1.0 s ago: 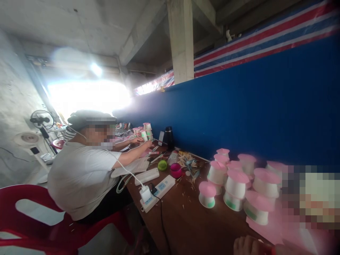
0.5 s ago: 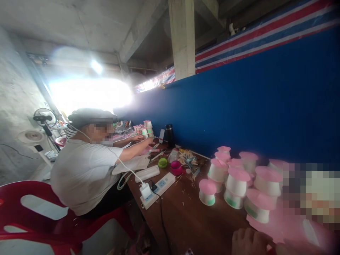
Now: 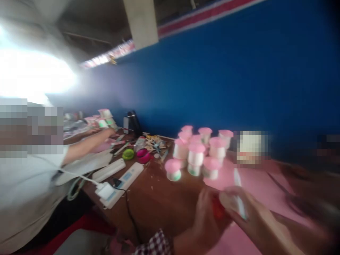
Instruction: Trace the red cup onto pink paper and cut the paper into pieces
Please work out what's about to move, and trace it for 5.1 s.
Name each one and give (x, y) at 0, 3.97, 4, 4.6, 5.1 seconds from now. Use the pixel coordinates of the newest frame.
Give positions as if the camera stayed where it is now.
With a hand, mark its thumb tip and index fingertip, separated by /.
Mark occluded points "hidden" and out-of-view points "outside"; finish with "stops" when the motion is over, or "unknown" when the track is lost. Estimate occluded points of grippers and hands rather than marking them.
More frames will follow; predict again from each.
white pen with green end: (240, 193) (232, 185) (233, 185) (245, 191) (255, 199)
right hand: (231, 205)/(228, 196) (230, 183)/(234, 188) (231, 183)/(235, 188) (245, 191)/(248, 196) (254, 199)/(258, 204)

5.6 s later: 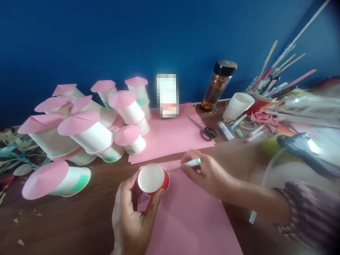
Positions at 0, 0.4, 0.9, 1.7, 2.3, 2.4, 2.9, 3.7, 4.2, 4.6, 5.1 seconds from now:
red paper cup: (154, 180) (153, 181) (153, 183) (153, 184) (153, 183) (153, 184) (153, 182) (153, 182) (151, 191) (150, 193) (150, 202)
white pen with green end: (185, 166) (189, 181) (191, 200) (190, 220) (179, 228) (180, 228) (179, 226) (195, 210) (166, 162) (163, 164) (163, 167)
left hand: (159, 188)/(140, 174) (160, 189)/(140, 173) (162, 191)/(141, 174) (160, 191)/(142, 175) (161, 191)/(141, 174) (161, 191)/(140, 174) (161, 191)/(140, 173) (160, 191)/(140, 173) (157, 190)/(143, 177) (157, 196)/(143, 177) (156, 178)/(138, 183)
right hand: (185, 166)/(187, 168) (185, 184)/(190, 186) (189, 202)/(191, 204) (188, 223)/(189, 224) (178, 235)/(176, 230) (178, 234)/(176, 231) (178, 234)/(176, 233) (193, 213)/(194, 215) (156, 192)/(154, 174) (150, 193)/(152, 175) (147, 195)/(155, 179)

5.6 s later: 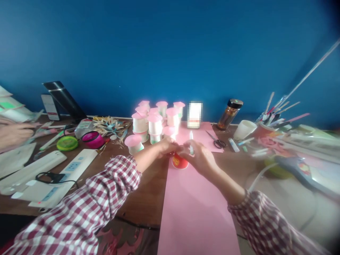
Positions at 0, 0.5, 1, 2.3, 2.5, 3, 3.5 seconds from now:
white pen with green end: (191, 143) (191, 144) (207, 156) (164, 168) stops
left hand: (188, 149)/(180, 150) (180, 160)/(186, 148) (178, 160)/(187, 148) stops
right hand: (182, 152)/(185, 148) (182, 153)/(185, 147) (202, 165)/(194, 154) (165, 167)/(164, 164) (166, 166)/(164, 162) (166, 163)/(166, 164) (169, 168)/(165, 165)

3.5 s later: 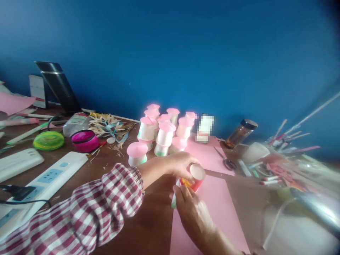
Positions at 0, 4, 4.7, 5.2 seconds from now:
red paper cup: (194, 178) (229, 190) (240, 201) (234, 190)
white pen with green end: (175, 195) hidden hidden (320, 216)
left hand: (192, 181)/(202, 174) (241, 201)/(224, 165) (255, 213)/(226, 162) outside

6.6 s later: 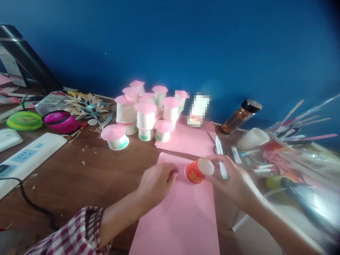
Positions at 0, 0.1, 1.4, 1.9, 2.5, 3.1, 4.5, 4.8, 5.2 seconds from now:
red paper cup: (199, 171) (200, 172) (203, 170) (207, 173) (205, 172) (202, 170) (197, 167) stops
white pen with green end: (220, 157) (221, 158) (221, 156) (222, 156) (222, 157) (234, 146) (190, 150) (185, 152) (181, 152)
left hand: (175, 174)/(177, 177) (169, 168)/(171, 172) (202, 179)/(200, 163) (187, 170)/(188, 160) (208, 179)/(201, 162) (205, 179)/(197, 162) (205, 177)/(194, 161) (204, 174)/(194, 161) (203, 173)/(194, 162)
right hand: (210, 174)/(210, 161) (209, 174)/(210, 161) (209, 174)/(212, 163) (210, 175)/(214, 165) (212, 176)/(212, 164) (221, 161)/(220, 142) (187, 145)/(190, 150) (182, 147)/(186, 152) (178, 149)/(182, 154)

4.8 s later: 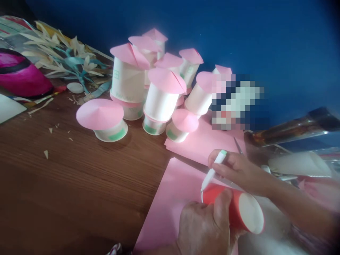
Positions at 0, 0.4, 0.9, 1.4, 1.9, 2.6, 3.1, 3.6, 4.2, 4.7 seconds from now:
red paper cup: (234, 207) (234, 208) (234, 208) (234, 208) (236, 206) (239, 210) (244, 213) (243, 214) (244, 213) (255, 231)
white pen with green end: (214, 170) (209, 171) (208, 171) (220, 165) (245, 177) (285, 225) outside outside outside outside
left hand: (241, 216)/(228, 192) (241, 216)/(228, 192) (237, 219)/(228, 192) (235, 219)/(228, 191) (235, 221)/(225, 191) (256, 232)/(225, 194) (263, 240)/(227, 195) (257, 238)/(229, 194) (253, 236)/(232, 196) (246, 229)/(231, 194)
right hand: (210, 162)/(214, 170) (205, 165)/(210, 174) (205, 166)/(208, 173) (220, 158)/(220, 164) (248, 175)/(243, 177) (284, 229)/(271, 219) outside outside outside outside/(308, 251)

